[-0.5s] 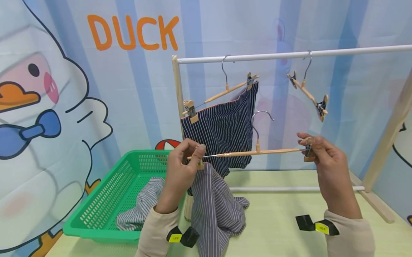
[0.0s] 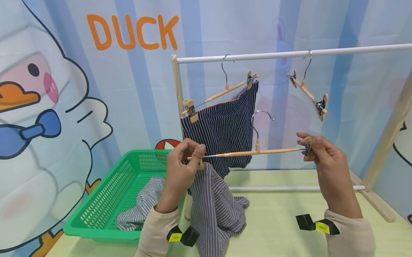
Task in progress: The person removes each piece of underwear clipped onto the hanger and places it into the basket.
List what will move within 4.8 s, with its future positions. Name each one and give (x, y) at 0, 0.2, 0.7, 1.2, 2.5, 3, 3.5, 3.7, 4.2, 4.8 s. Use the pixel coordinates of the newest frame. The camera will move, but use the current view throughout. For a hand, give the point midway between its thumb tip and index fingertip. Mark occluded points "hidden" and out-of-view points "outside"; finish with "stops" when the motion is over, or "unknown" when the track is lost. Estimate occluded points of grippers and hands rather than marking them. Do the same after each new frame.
wooden clip hanger: (258, 152) (258, 152) (258, 152) (259, 151) (255, 148) (253, 143) (251, 138) (252, 139) (255, 142) (261, 147)
gray-purple striped underwear: (216, 210) (216, 210) (215, 211) (218, 222) stops
left hand: (204, 149) (204, 149) (204, 149) (205, 148) (204, 144) (205, 144) (207, 145) (209, 145) (215, 149) (226, 153)
right hand: (297, 140) (297, 140) (298, 140) (298, 140) (296, 135) (300, 134) (272, 137) (261, 140) (250, 146) (251, 147)

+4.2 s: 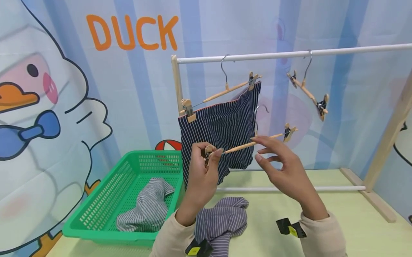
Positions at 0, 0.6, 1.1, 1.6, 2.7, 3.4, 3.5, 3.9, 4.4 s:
wooden clip hanger: (255, 142) (262, 148) (261, 143) (269, 127) (283, 93) (282, 87) (282, 87) (282, 88) (284, 95)
left hand: (216, 149) (226, 153) (224, 153) (213, 150) (227, 163) (233, 174) (233, 175) (234, 178) (230, 180)
right hand: (250, 147) (251, 148) (252, 142) (257, 127) (263, 90) (262, 82) (261, 82) (262, 83) (267, 89)

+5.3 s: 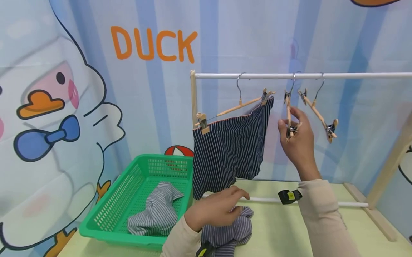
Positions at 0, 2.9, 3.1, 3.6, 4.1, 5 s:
gray-purple striped underwear: (227, 231) hidden (230, 227) (229, 227) (226, 223) (212, 204)
right hand: (279, 115) (271, 158) (271, 159) (271, 161) (269, 162) (270, 164)

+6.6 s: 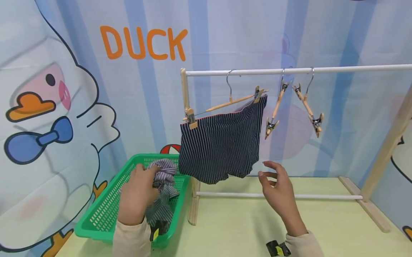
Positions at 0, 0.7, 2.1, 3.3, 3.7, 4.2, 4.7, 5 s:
gray-purple striped underwear: (162, 186) (150, 219) stops
left hand: (161, 175) (166, 162) (187, 137) (203, 113) (205, 118) (202, 113) stops
right hand: (257, 165) (254, 165) (256, 164) (256, 163) (259, 163) (261, 164) (265, 163) (265, 163)

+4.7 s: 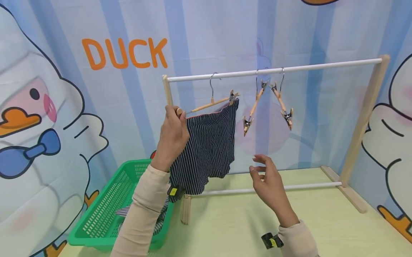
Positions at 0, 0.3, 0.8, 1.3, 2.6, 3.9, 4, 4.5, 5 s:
wooden clip hanger: (212, 104) (212, 103) (214, 97) (215, 101) (216, 132) (223, 149) (224, 150) (228, 152) (232, 157)
navy pinstriped underwear: (205, 148) (206, 148) (209, 143) (210, 146) (213, 174) (217, 190) (217, 191) (219, 192) (221, 195)
left hand: (184, 113) (184, 113) (184, 111) (182, 116) (182, 145) (179, 156) (179, 157) (180, 158) (182, 160)
right hand: (248, 158) (249, 159) (249, 160) (249, 161) (252, 162) (262, 153) (263, 153) (267, 151) (272, 149)

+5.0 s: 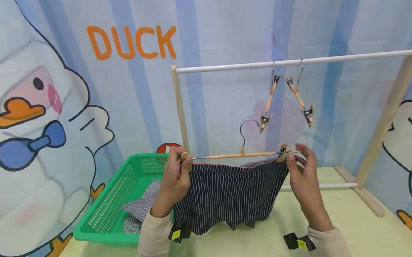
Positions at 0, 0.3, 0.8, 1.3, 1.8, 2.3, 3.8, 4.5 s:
wooden clip hanger: (243, 155) (246, 158) (247, 160) (249, 163) (252, 163) stops
navy pinstriped underwear: (230, 194) (232, 197) (233, 198) (239, 200) (242, 200) (243, 201) (242, 202) (242, 204)
left hand: (191, 157) (193, 158) (197, 155) (198, 154) (201, 154) stops
right hand: (286, 148) (280, 152) (282, 154) (283, 157) (286, 156) stops

